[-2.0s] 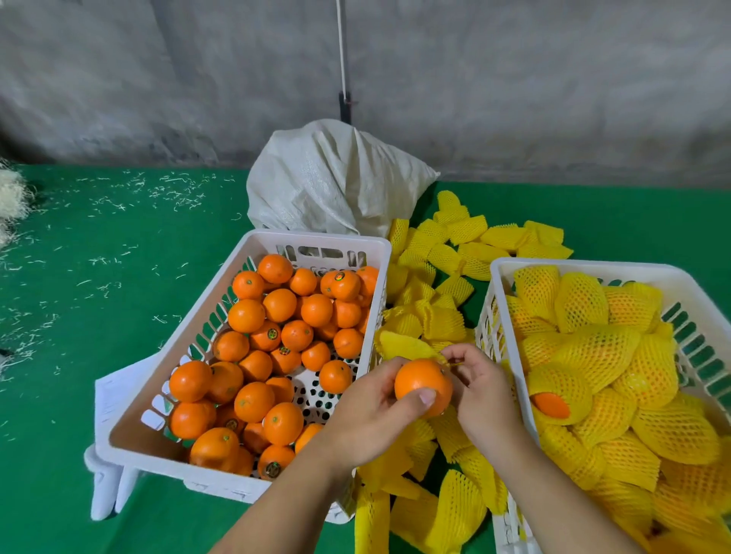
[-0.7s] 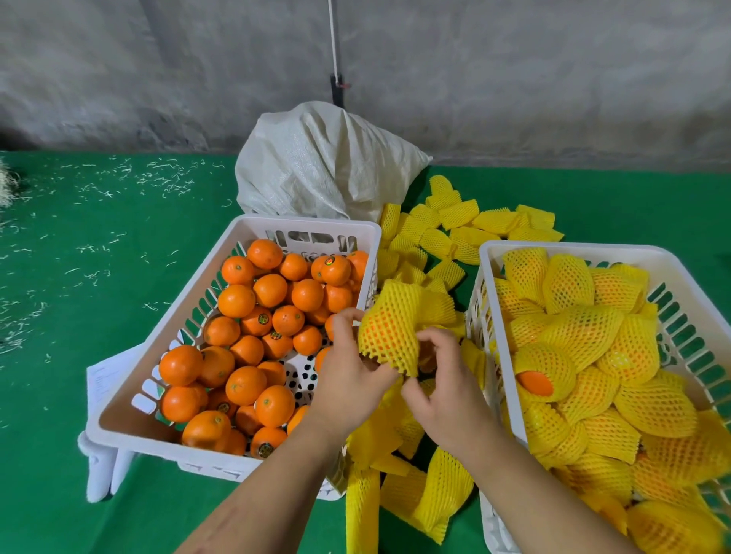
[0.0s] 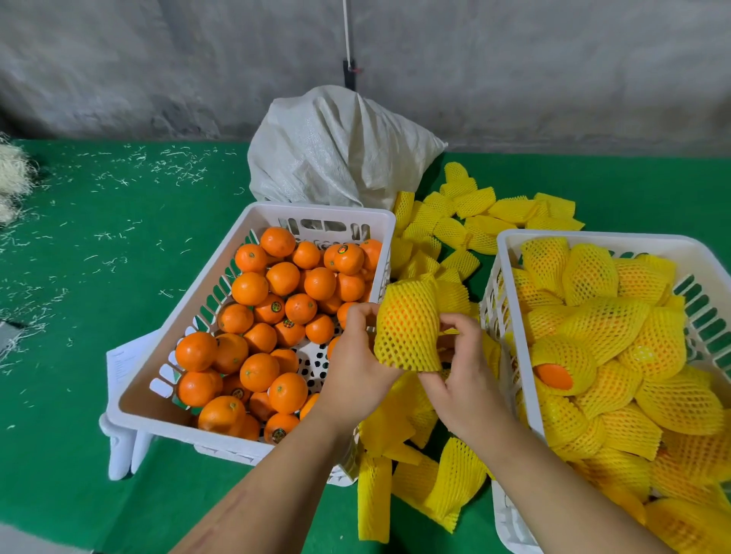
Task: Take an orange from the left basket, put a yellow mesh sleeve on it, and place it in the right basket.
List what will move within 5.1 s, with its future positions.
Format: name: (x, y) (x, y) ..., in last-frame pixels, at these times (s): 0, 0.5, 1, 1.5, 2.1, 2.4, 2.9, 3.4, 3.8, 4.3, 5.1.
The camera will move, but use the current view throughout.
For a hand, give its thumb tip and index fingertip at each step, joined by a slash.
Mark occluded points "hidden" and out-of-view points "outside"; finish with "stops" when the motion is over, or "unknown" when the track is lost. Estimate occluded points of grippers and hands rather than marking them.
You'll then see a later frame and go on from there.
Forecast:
orange: (407, 329) (399, 324) (412, 336) (442, 348) (583, 430) (661, 476) stops
yellow mesh sleeve: (408, 326) (400, 322) (412, 333) (442, 345) (689, 499) (661, 476) stops
orange: (287, 392) (287, 392) (287, 392) (287, 392) (287, 392) (287, 392) (287, 392) (281, 393) (268, 411) (313, 331) (431, 378)
yellow mesh sleeve: hidden hidden hidden hidden hidden hidden (456, 402) (456, 402) (456, 402) (427, 406) (449, 333)
left hand: (423, 350)/(386, 313) (424, 354)/(377, 296) (418, 328)/(388, 280) (442, 329)/(446, 335) (565, 437)/(570, 405) (550, 434)/(552, 393) (357, 324)/(357, 306) (327, 407)/(322, 378) (310, 420)/(292, 380) (333, 319)/(302, 303) (445, 357)/(445, 341)
right hand: (418, 360)/(439, 315) (419, 370)/(428, 301) (430, 339)/(422, 317) (476, 338)/(482, 311) (591, 483)/(583, 441) (574, 469)/(581, 413) (473, 428)/(468, 405) (485, 444)/(480, 422) (484, 461)/(484, 443) (433, 388)/(437, 379) (447, 341)/(446, 341)

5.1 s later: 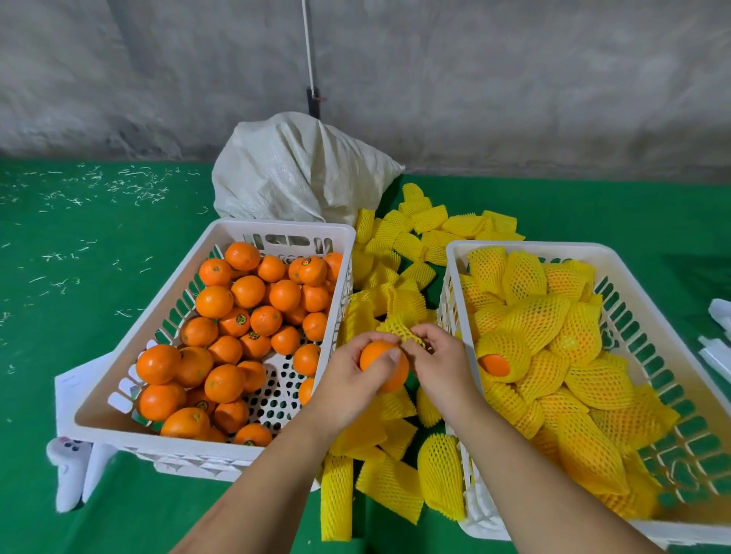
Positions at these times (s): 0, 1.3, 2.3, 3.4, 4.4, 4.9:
orange: (384, 366) (365, 329) (379, 341) (380, 348) (375, 239) (337, 225)
yellow mesh sleeve: (402, 329) (377, 308) (379, 321) (375, 331) (374, 227) (338, 219)
left hand: (398, 349)/(399, 337) (375, 335)/(350, 302) (391, 354)/(367, 311) (397, 363)/(372, 309) (389, 270)/(338, 219) (361, 281)/(295, 206)
right hand: (403, 340)/(401, 339) (381, 359)/(384, 327) (409, 330)/(403, 315) (405, 338)/(401, 321) (408, 266)/(419, 215) (361, 271)/(388, 213)

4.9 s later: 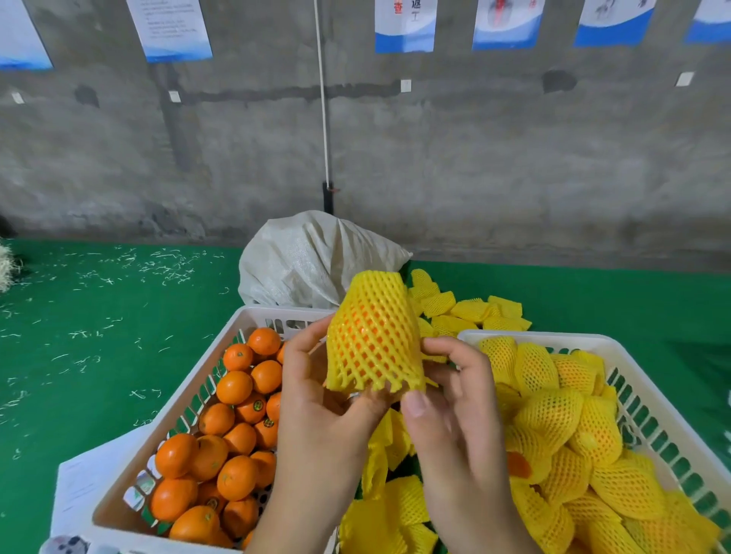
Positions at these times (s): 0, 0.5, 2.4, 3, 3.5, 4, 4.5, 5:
orange: (372, 337) (421, 394) (500, 380) stops
yellow mesh sleeve: (373, 332) (419, 388) (501, 375) stops
orange: hidden hidden (311, 533) (336, 419) (392, 458) (388, 434) (407, 452) (403, 451)
yellow mesh sleeve: hidden hidden (393, 478) (417, 445) (416, 410) (413, 397) (417, 417) (409, 435)
left hand: (397, 392)/(343, 326) (404, 438)/(387, 377) (318, 517)/(322, 492) (353, 421)/(337, 402) (372, 449)/(402, 439) (390, 443)/(378, 407) (413, 476)/(402, 419) (410, 476)/(402, 419)
right hand: (401, 388)/(418, 333) (438, 386)/(416, 373) (393, 488)/(408, 455) (427, 473)/(431, 463) (396, 461)/(408, 403) (418, 437)/(406, 416) (434, 447)/(424, 429) (422, 465)/(412, 423)

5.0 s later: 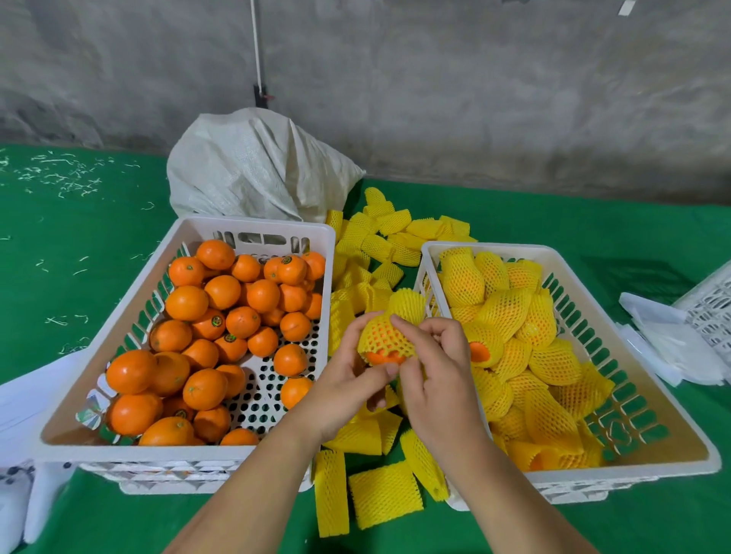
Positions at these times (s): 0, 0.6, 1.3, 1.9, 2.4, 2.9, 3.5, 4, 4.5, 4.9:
orange: (385, 345) (374, 337) (400, 347) (509, 365) (518, 388) (528, 412) stops
yellow mesh sleeve: (389, 331) (382, 326) (403, 344) (509, 362) (499, 404) (528, 411) stops
orange: (290, 360) (290, 360) (290, 360) (290, 360) (290, 360) (290, 360) (290, 360) (299, 326) (285, 339) (372, 333)
yellow mesh sleeve: (424, 464) (424, 464) (424, 464) (424, 464) (424, 464) (419, 461) (395, 371) (394, 337) (397, 347) (403, 354)
left hand: (396, 363)/(386, 315) (396, 351)/(368, 324) (397, 382)/(385, 312) (398, 363)/(412, 359) (413, 391)/(426, 379) (372, 381)/(379, 376) (377, 380)/(385, 369) (304, 327)/(297, 318) (298, 347)/(277, 326) (385, 334)/(381, 309)
right hand: (410, 351)/(400, 315) (412, 354)/(404, 337) (411, 348)/(422, 328) (486, 389)/(527, 334) (476, 416)/(489, 377) (441, 465)/(429, 438) (392, 397)/(391, 370) (419, 361)/(397, 335) (412, 353)/(407, 337) (425, 340)/(437, 366)

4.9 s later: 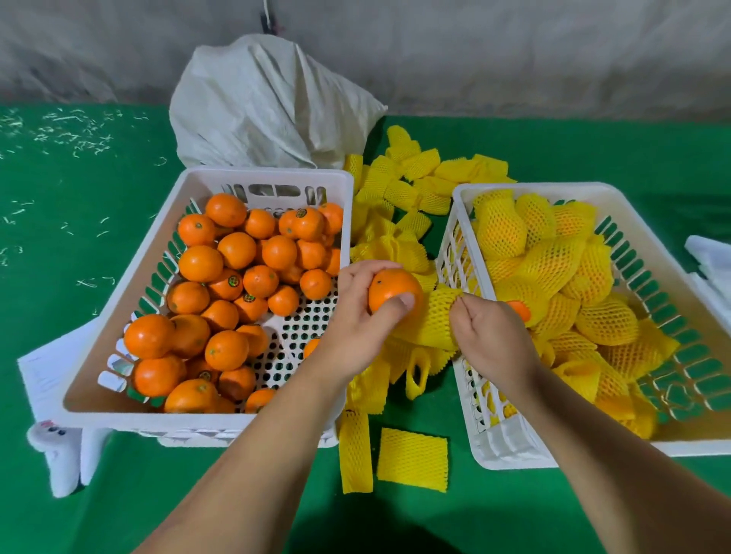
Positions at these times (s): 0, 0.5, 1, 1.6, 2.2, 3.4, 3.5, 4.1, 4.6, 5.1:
orange: (395, 295) (418, 341) (423, 330) (415, 310) (417, 302) (430, 295) (441, 303) (462, 294) (453, 284) (541, 347)
yellow mesh sleeve: (432, 318) (438, 302) (446, 289) (435, 277) (428, 285) (431, 290) (442, 301) (458, 291) (450, 283) (542, 344)
left hand: (410, 296)/(406, 267) (431, 349)/(447, 316) (442, 346)/(435, 302) (425, 327)/(408, 262) (434, 319)/(412, 264) (434, 323)/(404, 248) (435, 331)/(415, 250) (417, 311)/(430, 294) (447, 351)/(453, 333) (388, 296)/(404, 288)
right hand: (457, 300)/(471, 330) (439, 295)/(457, 328) (442, 306)/(451, 317) (437, 326)/(451, 325) (442, 325)/(450, 319) (443, 318)/(471, 248) (437, 315)/(473, 246) (440, 322)/(490, 256) (449, 318)/(482, 259) (509, 351)/(550, 309)

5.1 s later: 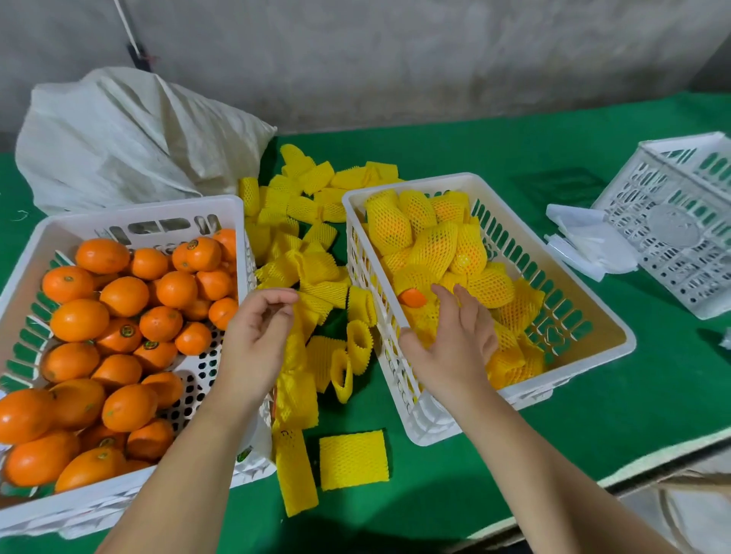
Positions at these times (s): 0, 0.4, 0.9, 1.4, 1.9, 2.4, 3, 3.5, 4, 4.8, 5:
orange: (440, 322) (464, 321) stops
yellow mesh sleeve: (440, 320) (464, 321) stops
orange: (193, 338) (193, 338) (186, 339) (188, 347) (205, 306) (343, 353) (320, 320) (313, 314) (305, 310) (334, 313) (332, 312)
yellow mesh sleeve: (359, 345) (359, 345) (316, 336) (319, 298) (335, 300) (344, 298) (336, 295) (324, 280) (313, 279) (323, 285) (320, 281)
left hand: (286, 307)/(299, 297) (292, 306)/(304, 301) (207, 343)/(197, 299) (195, 377)/(200, 319) (229, 307)/(202, 293) (360, 356)/(358, 339) (343, 321)/(323, 301) (341, 308)/(321, 296) (333, 314)/(306, 291) (346, 317)/(331, 295) (340, 312)/(325, 292)
right hand: (406, 332)/(433, 287) (373, 379)/(381, 369) (351, 362)/(344, 337) (352, 317)/(344, 298) (345, 311)/(340, 301) (359, 309)/(358, 299) (352, 310)/(345, 297) (346, 313)/(339, 302) (346, 319)/(338, 309) (362, 293)/(351, 284) (365, 298)/(351, 285)

